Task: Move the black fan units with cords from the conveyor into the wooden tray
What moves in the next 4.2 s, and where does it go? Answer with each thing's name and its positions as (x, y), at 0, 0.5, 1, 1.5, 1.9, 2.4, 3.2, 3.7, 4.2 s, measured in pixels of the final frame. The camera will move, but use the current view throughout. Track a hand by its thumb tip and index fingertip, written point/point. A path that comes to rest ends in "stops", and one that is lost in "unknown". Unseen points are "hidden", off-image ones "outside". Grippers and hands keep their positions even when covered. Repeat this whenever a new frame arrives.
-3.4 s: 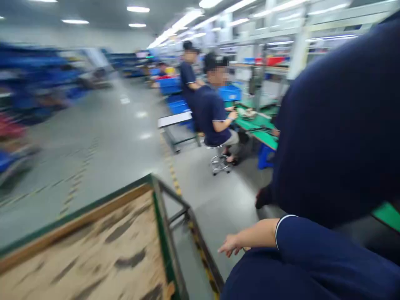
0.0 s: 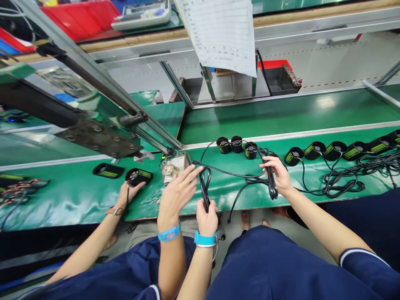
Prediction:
pair of black fan units with cords: (231, 145) (230, 144) (230, 145) (229, 143) (231, 144) (232, 144) (217, 145) (173, 219) hidden
left hand: (189, 181)/(196, 172) (139, 190)/(142, 174) (178, 211)/(186, 192) (217, 164)/(215, 153) (226, 151)/(227, 142) (228, 152)/(232, 145) (218, 146)/(215, 143) outside unknown
right hand: (264, 169)/(265, 164) (271, 170)/(265, 158) (245, 206)/(241, 190) (251, 216)/(249, 208) (253, 206)/(253, 200) (249, 196)/(250, 192) (259, 191)/(258, 184) unknown

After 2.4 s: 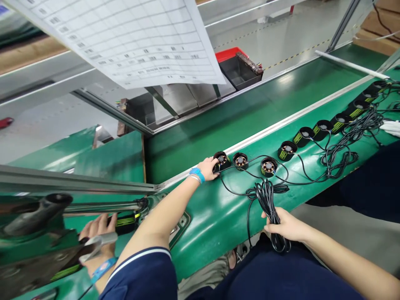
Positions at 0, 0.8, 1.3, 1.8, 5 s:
pair of black fan units with cords: (219, 162) (202, 178) outside hidden hidden
left hand: (217, 174)/(218, 163) (204, 183)/(198, 179) unknown
right hand: (266, 229)/(264, 219) (284, 235)/(275, 220) unknown

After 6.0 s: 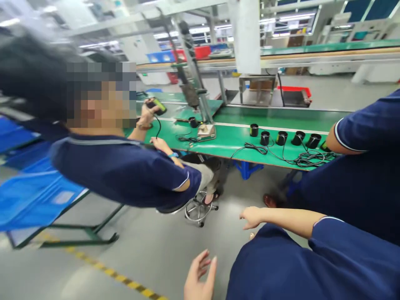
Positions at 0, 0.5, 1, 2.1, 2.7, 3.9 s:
pair of black fan units with cords: (260, 134) (260, 134) (260, 124) (265, 124) (264, 128) (262, 127)
left hand: (214, 260)/(209, 255) (247, 153)/(250, 145) (258, 146)/(255, 145) unknown
right hand: (245, 233)/(240, 221) (254, 183)/(255, 183) (260, 149)/(257, 153) (293, 144)/(292, 143) (293, 157)/(290, 154) (262, 146)/(264, 148)

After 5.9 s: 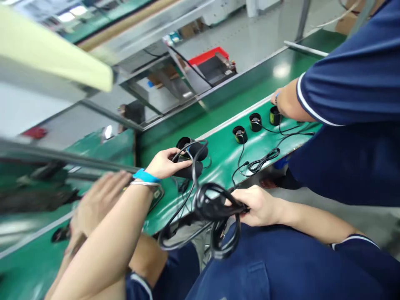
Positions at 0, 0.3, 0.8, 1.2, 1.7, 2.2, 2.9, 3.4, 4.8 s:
pair of black fan units with cords: (191, 158) (180, 214) hidden hidden hidden hidden hidden hidden hidden
left hand: (194, 163)/(186, 158) (183, 218)/(170, 209) unknown
right hand: (233, 214)/(231, 209) (253, 214)/(249, 204) unknown

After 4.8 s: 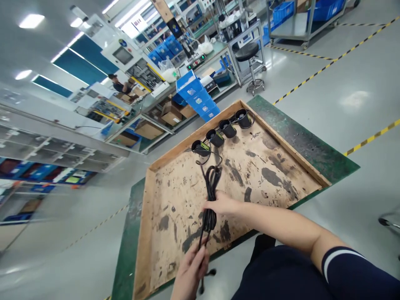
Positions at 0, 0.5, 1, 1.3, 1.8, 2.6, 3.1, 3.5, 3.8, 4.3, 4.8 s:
pair of black fan units with cords: (208, 143) (200, 139) (195, 145) (200, 146) (204, 142) hidden hidden hidden hidden hidden hidden
right hand: (200, 207)/(204, 206) (203, 199)/(197, 186) unknown

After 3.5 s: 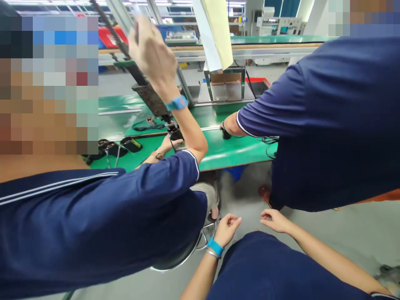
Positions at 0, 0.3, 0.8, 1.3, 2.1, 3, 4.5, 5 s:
pair of black fan units with cords: (226, 132) (226, 132) (226, 132) (232, 130) (233, 130) (236, 127) (237, 125) (254, 109)
left hand: (242, 219)/(238, 222) (247, 217)/(242, 221) (261, 183)/(254, 178) (233, 134)/(228, 128) (233, 131)/(231, 125) (237, 133)/(232, 127) (237, 131)/(235, 131) unknown
right hand: (262, 222)/(261, 219) (264, 215)/(263, 212) (270, 199)/(269, 195) (274, 158)/(274, 151) (274, 143)/(272, 143) (274, 136)/(276, 137) (267, 143)/(269, 142) (274, 126)/(282, 127)

